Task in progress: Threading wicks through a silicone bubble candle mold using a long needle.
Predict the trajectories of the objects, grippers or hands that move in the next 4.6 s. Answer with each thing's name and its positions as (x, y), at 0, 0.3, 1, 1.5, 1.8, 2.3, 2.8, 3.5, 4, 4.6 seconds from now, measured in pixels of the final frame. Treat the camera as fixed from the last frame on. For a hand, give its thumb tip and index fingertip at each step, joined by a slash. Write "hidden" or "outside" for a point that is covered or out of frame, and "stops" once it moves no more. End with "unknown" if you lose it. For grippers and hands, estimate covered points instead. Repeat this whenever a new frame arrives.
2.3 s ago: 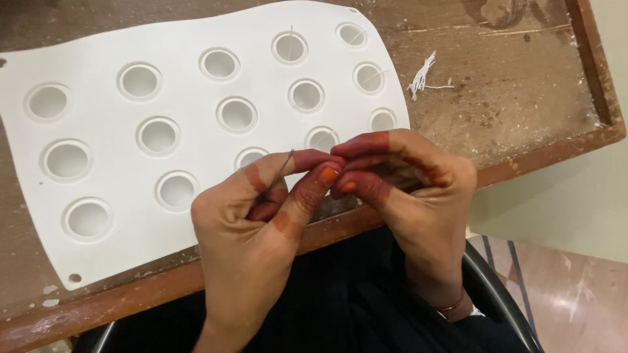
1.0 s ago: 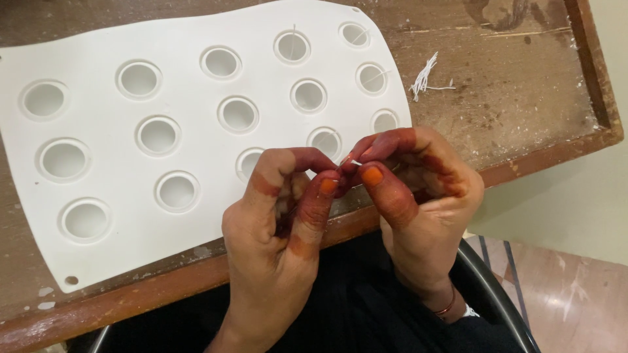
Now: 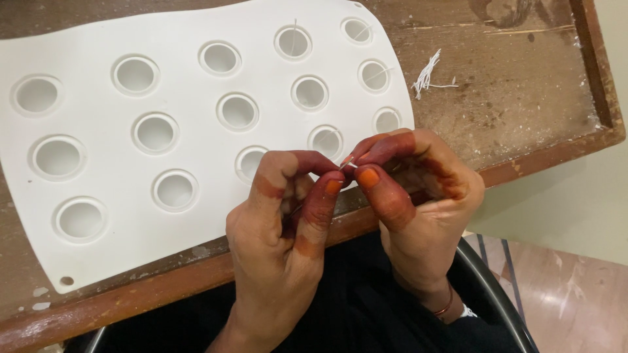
white silicone bubble candle mold: (218, 126) (218, 126) (218, 126) (218, 126) (218, 126) (218, 126) (218, 126) (218, 126) (231, 121) (222, 112)
long metal needle: (339, 169) (340, 169) (342, 168) (349, 172) (352, 172) (353, 176) (348, 174) (336, 164) (446, 106) (473, 107)
single white wick: (353, 166) (353, 166) (350, 164) (356, 166) (358, 167) (358, 173) (363, 169) (413, 160) (443, 156) hidden
left hand: (333, 178)/(324, 169) (335, 178)/(324, 169) (336, 179)/(326, 170) (340, 182)/(329, 168) (344, 182)/(336, 165) (319, 196)/(336, 169) (340, 186)/(331, 170) (286, 171)/(274, 136) (284, 224)/(277, 116) (242, 143)/(259, 84)
right hand: (365, 170)/(372, 164) (365, 169)/(371, 163) (364, 171)/(370, 166) (357, 169)/(376, 138) (356, 172)/(374, 144) (360, 182)/(366, 161) (389, 168)/(399, 129) (388, 145)/(401, 137) (478, 140)/(488, 137) (493, 142)/(494, 140)

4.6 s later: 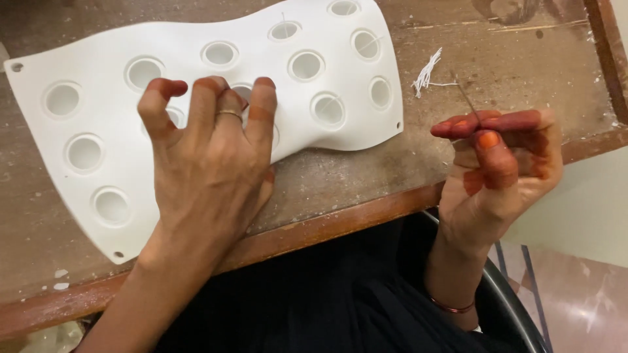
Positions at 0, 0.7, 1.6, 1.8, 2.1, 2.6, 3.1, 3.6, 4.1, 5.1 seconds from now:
white silicone bubble candle mold: (224, 116) (205, 91) (196, 99) (198, 100) (198, 101) (200, 101) (202, 102) (205, 103) (216, 109) (256, 139)
long metal needle: (468, 101) (349, 138) (325, 156) (324, 157) (324, 156) (316, 160) (310, 157) (305, 158) (298, 147) hidden
single white wick: hidden hidden hidden hidden hidden hidden (386, 191) (376, 187) (366, 170) hidden
left hand: (244, 145)/(257, 87) (227, 120)/(185, 48) (226, 151)/(184, 74) (228, 150)/(186, 74) (234, 151)/(193, 77) (243, 155)/(191, 77) (244, 156)/(193, 79) (250, 159)/(198, 76) (278, 176)/(213, 84) (223, 111)/(236, 85)
right hand: (489, 135)/(491, 133) (416, 145)/(424, 132) (386, 168)/(397, 158) (384, 168)/(395, 159) (383, 163)/(394, 158) (370, 169)/(381, 164) (363, 165)/(374, 163) (353, 172)/(363, 170) (339, 163)/(346, 164) (361, 151)/(365, 119)

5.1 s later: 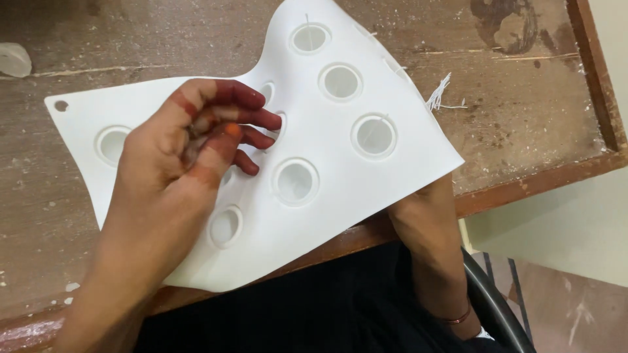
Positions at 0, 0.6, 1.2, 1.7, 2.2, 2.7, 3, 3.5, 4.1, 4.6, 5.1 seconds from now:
white silicone bubble candle mold: (270, 152) (271, 148) (272, 154) (285, 155) (280, 136) (270, 133) (266, 136) stops
long metal needle: hidden hidden (277, 135) (276, 143) (264, 117) (276, 116) (258, 113) (252, 116) (229, 100) (206, 137) (209, 139)
single white wick: hidden hidden hidden hidden hidden hidden (279, 131) (272, 136) (265, 129) (281, 131) (281, 133)
left hand: (247, 128)/(259, 101) (267, 140)/(264, 116) (275, 153)/(268, 122) (278, 156)/(279, 128) (274, 128)/(273, 113) (279, 128)/(271, 116) (265, 122)/(251, 111) (255, 124)/(243, 113) (237, 106)/(228, 96) (212, 140)/(200, 135) (215, 142)/(206, 138)
right hand: (372, 167)/(377, 135) (378, 159)/(380, 117) (366, 161)/(382, 126) (364, 184)/(378, 160) (359, 193)/(363, 170) (358, 205)/(363, 162) (364, 189)/(349, 172) (309, 243)/(295, 156) (310, 215)/(297, 164) (296, 144)/(297, 129) (284, 139)/(280, 137)

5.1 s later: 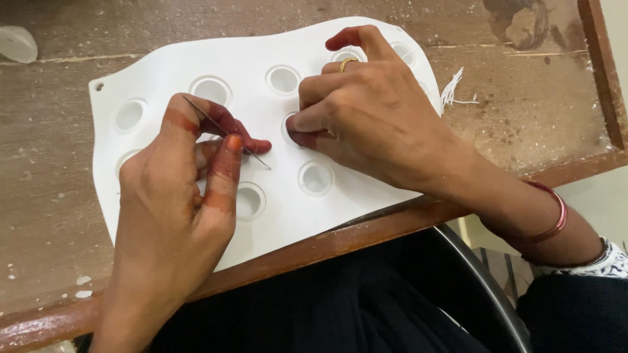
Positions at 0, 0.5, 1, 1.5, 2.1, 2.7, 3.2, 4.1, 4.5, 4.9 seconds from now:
long metal needle: (228, 133) (234, 132) (233, 133) (233, 133) (223, 124) (292, 140) (343, 189) (285, 169) (295, 169) (309, 162)
bundle of white wicks: (450, 89) (450, 89) (450, 89) (450, 89) (450, 89) (450, 89) (450, 89) (450, 89) (467, 93) (527, 81)
left hand: (234, 136)/(225, 131) (240, 135)/(230, 130) (238, 137)/(232, 132) (237, 138)/(231, 133) (237, 131)/(231, 119) (293, 162)/(254, 109) (327, 190)/(335, 175) (253, 171)/(272, 155) (265, 173)/(281, 158) (299, 171)/(306, 167)
right hand: (300, 134)/(296, 132) (301, 137)/(301, 128) (308, 132)/(307, 118) (315, 124)/(317, 109) (349, 111)/(354, 84) (354, 161)/(360, 144) (347, 191)/(360, 182) (484, 124)/(489, 107) (479, 100)/(478, 79) (527, 88)/(527, 80)

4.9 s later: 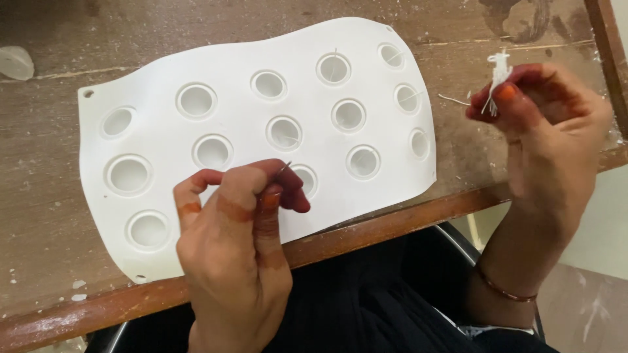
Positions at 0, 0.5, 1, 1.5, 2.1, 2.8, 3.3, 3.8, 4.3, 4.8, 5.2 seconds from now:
long metal needle: (283, 170) (352, 162) (313, 173) (283, 168) (253, 158) (286, 146) (301, 163) (292, 146) (321, 161) (346, 175) (350, 165)
bundle of white wicks: (498, 81) (443, 122) (388, 141) (361, 146) (452, 122) (450, 111) (449, 101) stops
single white wick: hidden hidden hidden (338, 165) (330, 151) (337, 149) (328, 168) (351, 153) (356, 161) (358, 160) (362, 148)
left hand: (274, 179)/(279, 175) (393, 188)/(372, 162) (354, 183)/(339, 160) (325, 178)/(319, 164) (305, 168)/(298, 157) (309, 162)/(297, 150) (323, 173)/(311, 161) (300, 156)/(325, 164) (323, 173)/(345, 171) (349, 187)/(353, 178) (340, 182)/(336, 170)
right hand: (504, 87)/(504, 79) (443, 144)/(421, 138) (394, 152)/(381, 139) (377, 161)/(353, 128) (443, 145)/(440, 136) (435, 123)/(449, 100) (334, 176)/(338, 154) (363, 152)/(359, 139) (367, 162)/(372, 152) (367, 164)/(380, 145) (370, 150)/(378, 144)

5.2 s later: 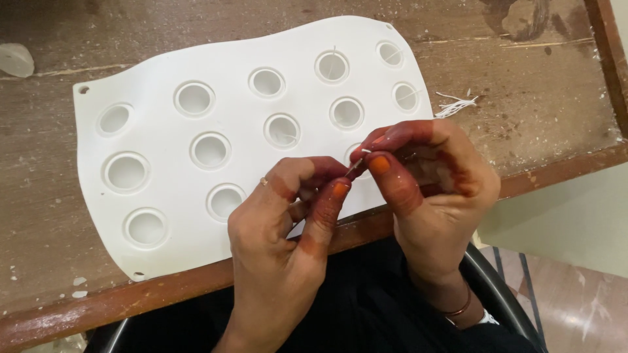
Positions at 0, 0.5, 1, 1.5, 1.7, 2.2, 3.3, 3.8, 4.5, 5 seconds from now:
long metal needle: (353, 169) (344, 170) (344, 166) (346, 165) (346, 165) (346, 165) (341, 183) (338, 198) (339, 198) (401, 129)
single white wick: (366, 151) (353, 163) (355, 164) (353, 163) (354, 162) (353, 162) (345, 180) (345, 195) (346, 195) hidden
left hand: (343, 186)/(339, 173) (333, 184)/(342, 175) (334, 181)/(342, 173) (338, 184)/(343, 173) (338, 184)/(343, 173) (338, 183)/(343, 172) (324, 197)/(328, 182) (312, 209)/(327, 190) (314, 210)/(326, 192) (254, 119)/(251, 100)
right hand: (374, 154)/(382, 148) (365, 165)/(371, 157) (365, 166)/(373, 157) (366, 166)/(373, 157) (365, 167)/(373, 156) (366, 168)/(372, 160) (356, 180)/(361, 155) (341, 204)/(354, 178) (342, 196)/(358, 182) (446, 146)/(460, 145)

